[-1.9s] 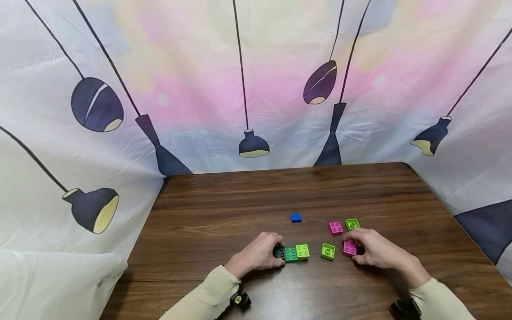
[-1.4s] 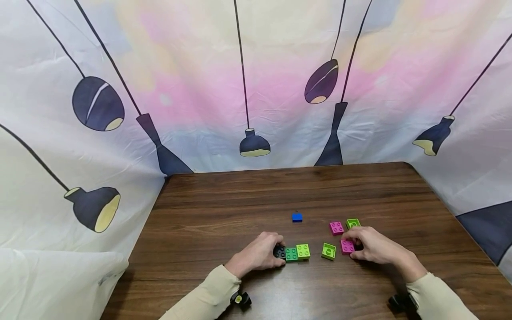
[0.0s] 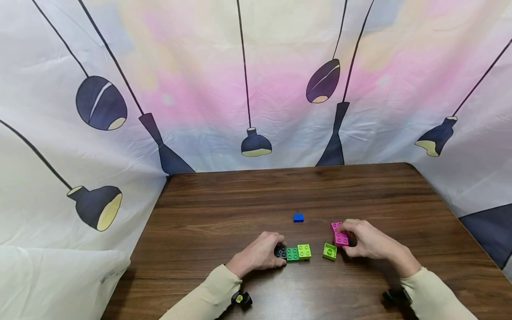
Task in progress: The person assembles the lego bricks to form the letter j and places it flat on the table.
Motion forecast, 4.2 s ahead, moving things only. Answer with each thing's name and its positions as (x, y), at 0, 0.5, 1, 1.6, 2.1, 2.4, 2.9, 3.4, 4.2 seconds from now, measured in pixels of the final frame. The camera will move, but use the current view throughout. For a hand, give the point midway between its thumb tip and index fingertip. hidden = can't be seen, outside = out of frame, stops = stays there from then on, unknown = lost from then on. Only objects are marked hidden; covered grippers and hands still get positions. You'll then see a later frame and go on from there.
pink square lego brick: (342, 239) (333, 235) (326, 236) (321, 235) (315, 236) (311, 236) (307, 239) (305, 242) (304, 247)
right hand: (335, 242) (326, 239) (319, 239) (313, 238) (306, 239) (303, 240) (299, 242) (297, 246) (295, 249)

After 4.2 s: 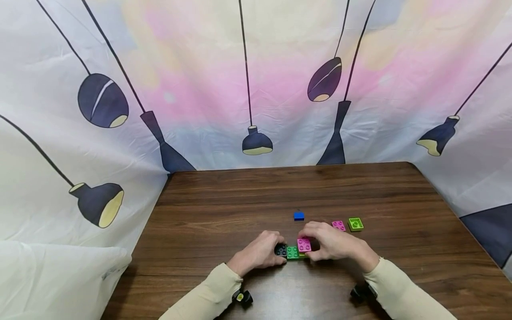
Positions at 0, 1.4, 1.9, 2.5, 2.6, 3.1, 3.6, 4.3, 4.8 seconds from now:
right hand: (296, 247) (297, 251) (298, 253) (299, 253) (299, 253) (296, 252) (300, 244) (309, 237) (317, 233)

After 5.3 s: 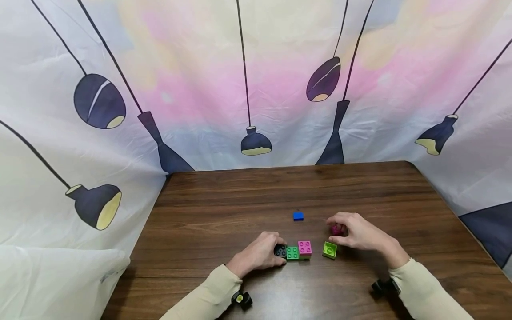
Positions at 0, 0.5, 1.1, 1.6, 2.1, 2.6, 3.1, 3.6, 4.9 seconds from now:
lime green square lego brick: (330, 251) (330, 251) (330, 249) (327, 240) (325, 238) (321, 238) (316, 233) (312, 236) (308, 242)
right hand: (322, 233) (317, 247) (318, 251) (318, 243) (314, 241) (314, 241) (312, 238) (306, 240) (300, 246)

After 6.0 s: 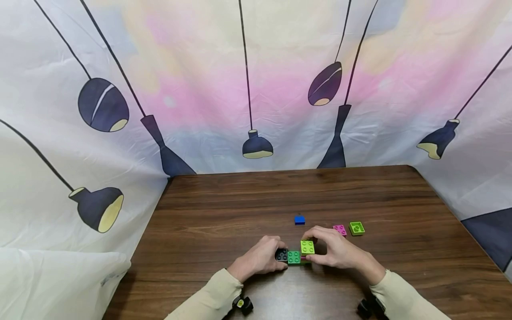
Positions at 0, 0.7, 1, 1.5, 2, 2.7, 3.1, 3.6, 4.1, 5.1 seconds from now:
right hand: (299, 251) (300, 253) (300, 253) (299, 252) (299, 254) (299, 254) (302, 249) (307, 239) (312, 234) (323, 230)

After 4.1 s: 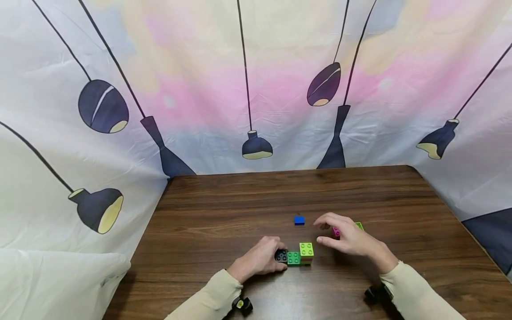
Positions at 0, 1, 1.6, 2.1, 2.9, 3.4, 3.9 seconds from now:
pink square lego brick: (337, 232) (337, 232) (338, 231) (336, 231) (326, 231) (318, 234) (311, 238)
right hand: (311, 234) (323, 230) (329, 232) (327, 233) (316, 234) (308, 237) (301, 242)

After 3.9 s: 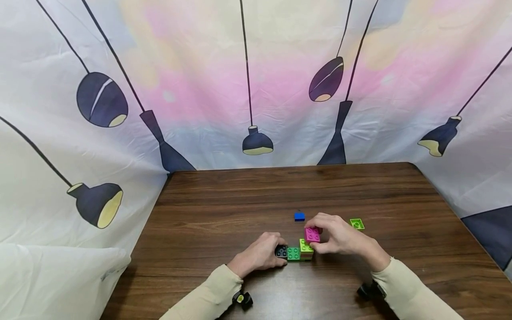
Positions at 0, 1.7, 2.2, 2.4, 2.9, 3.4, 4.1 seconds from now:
right hand: (302, 238) (297, 246) (298, 247) (298, 247) (297, 247) (301, 242) (318, 224)

